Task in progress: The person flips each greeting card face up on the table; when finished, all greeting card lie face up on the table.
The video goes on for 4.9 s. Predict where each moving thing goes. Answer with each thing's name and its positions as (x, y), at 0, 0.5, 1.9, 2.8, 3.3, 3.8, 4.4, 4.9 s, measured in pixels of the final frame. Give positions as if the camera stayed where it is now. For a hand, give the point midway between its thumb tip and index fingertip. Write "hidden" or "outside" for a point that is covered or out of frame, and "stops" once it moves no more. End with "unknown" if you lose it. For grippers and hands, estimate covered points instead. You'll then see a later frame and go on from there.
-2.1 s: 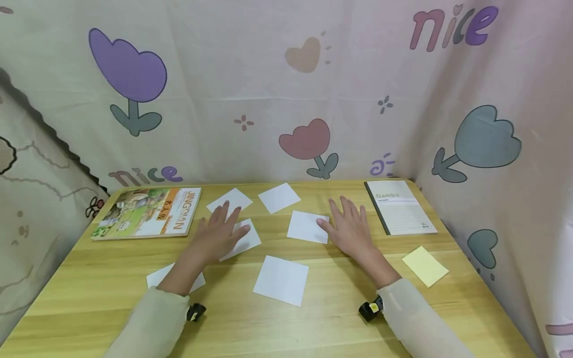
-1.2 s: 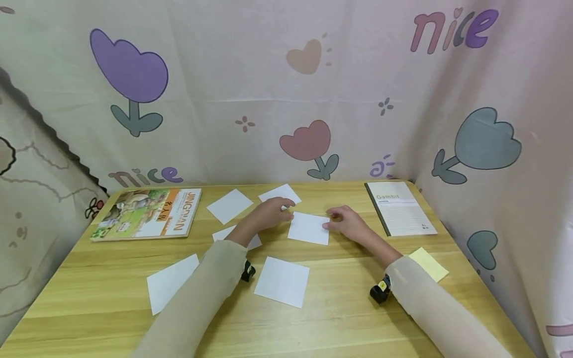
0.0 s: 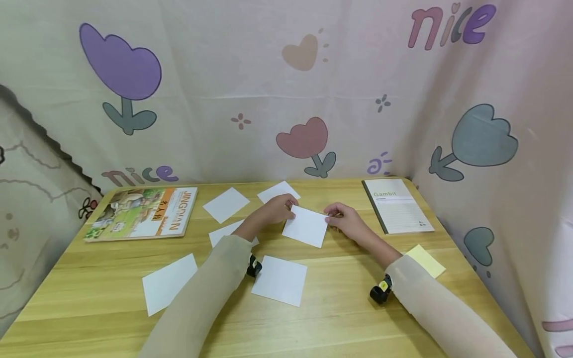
greeting card with red calligraphy: (305, 226) (297, 228) (303, 219) (301, 226) (311, 232) (323, 221) (335, 211) (336, 207)
left hand: (291, 212) (281, 208) (281, 219) (281, 223) (288, 224) (297, 212) (312, 201) (313, 197)
right hand: (320, 218) (314, 221) (319, 208) (310, 210) (319, 214) (333, 205) (343, 197) (343, 195)

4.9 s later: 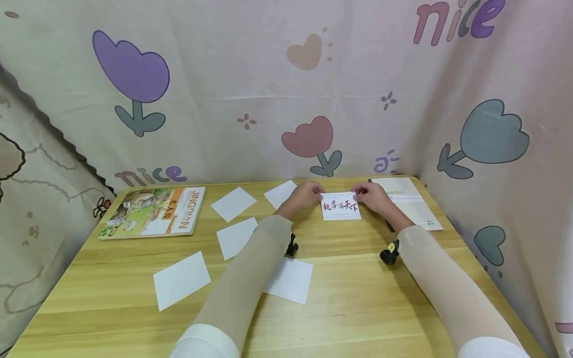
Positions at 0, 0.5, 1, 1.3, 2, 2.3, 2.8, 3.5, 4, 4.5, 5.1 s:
greeting card with pink flowers: (280, 194) (280, 194) (280, 194) (280, 194) (282, 196) (282, 195) (283, 198) (284, 198) (284, 199) (288, 219) (285, 230)
left hand: (318, 196) (320, 194) (297, 187) (280, 188) (264, 194) (264, 194) (264, 195) (265, 196) (265, 190) (269, 210) (276, 214)
right hand: (349, 194) (349, 194) (339, 187) (316, 185) (288, 192) (287, 193) (286, 190) (289, 188) (292, 184) (303, 203) (301, 220)

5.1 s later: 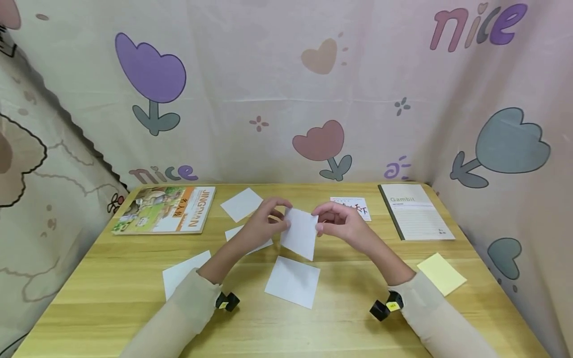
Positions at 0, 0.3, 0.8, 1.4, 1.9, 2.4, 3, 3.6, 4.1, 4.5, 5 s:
greeting card with pink flowers: (300, 233) (298, 234) (306, 235) (304, 227) (308, 253) (304, 220) (307, 225) (327, 235) (351, 239) (358, 241) (358, 242)
left hand: (285, 217) (293, 220) (302, 231) (282, 212) (295, 229) (285, 215) (286, 216) (304, 222) (329, 227) (337, 228) (336, 230)
right hand: (310, 223) (306, 229) (307, 222) (313, 217) (306, 229) (319, 208) (313, 207) (333, 216) (361, 223) (367, 227) (366, 230)

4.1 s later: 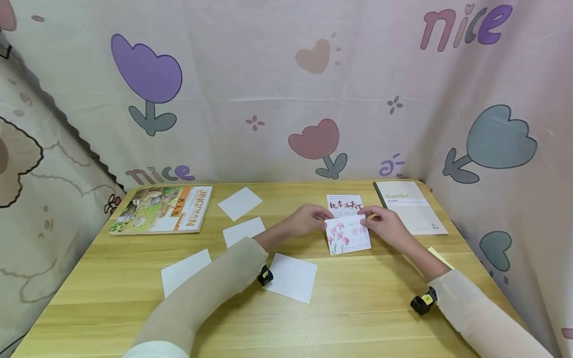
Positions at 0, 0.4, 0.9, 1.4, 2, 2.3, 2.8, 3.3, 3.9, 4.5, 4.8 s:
greeting card with sunflowers: (291, 278) (291, 278) (291, 278) (291, 278) (291, 278) (291, 278) (290, 278) (291, 278) (292, 280) (293, 274) (296, 258)
left hand: (326, 223) (333, 225) (332, 227) (322, 221) (285, 242) (274, 254) (274, 265) (276, 267) (279, 265) (279, 260) (281, 242)
right hand: (356, 219) (363, 224) (361, 226) (353, 224) (317, 252) (307, 269) (307, 273) (308, 273) (305, 273) (303, 267) (303, 252)

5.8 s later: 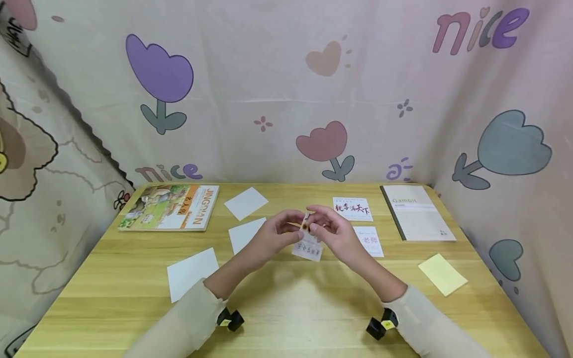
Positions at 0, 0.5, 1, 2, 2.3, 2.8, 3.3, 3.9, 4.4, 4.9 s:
greeting card with sunflowers: (309, 239) (307, 246) (301, 230) (312, 213) (314, 209) stops
left hand: (299, 227) (296, 227) (285, 219) (292, 202) (295, 199) (293, 199) (282, 193) (234, 192) (237, 197) (238, 199)
right hand: (304, 219) (306, 223) (316, 212) (320, 201) (321, 198) (320, 198) (316, 195) (266, 192) (252, 201) (253, 201)

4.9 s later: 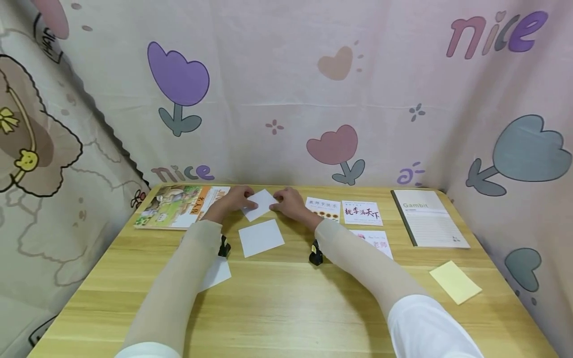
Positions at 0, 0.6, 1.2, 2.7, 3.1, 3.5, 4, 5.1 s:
greeting card with plain white back: (259, 205) (259, 205) (259, 205) (258, 205) (257, 205) (260, 199) (271, 215) (309, 225)
left hand: (249, 200) (248, 200) (249, 198) (247, 198) (244, 193) (247, 185) (259, 198) (292, 219)
right hand: (264, 202) (265, 202) (265, 202) (266, 201) (265, 200) (270, 193) (278, 205) (320, 225)

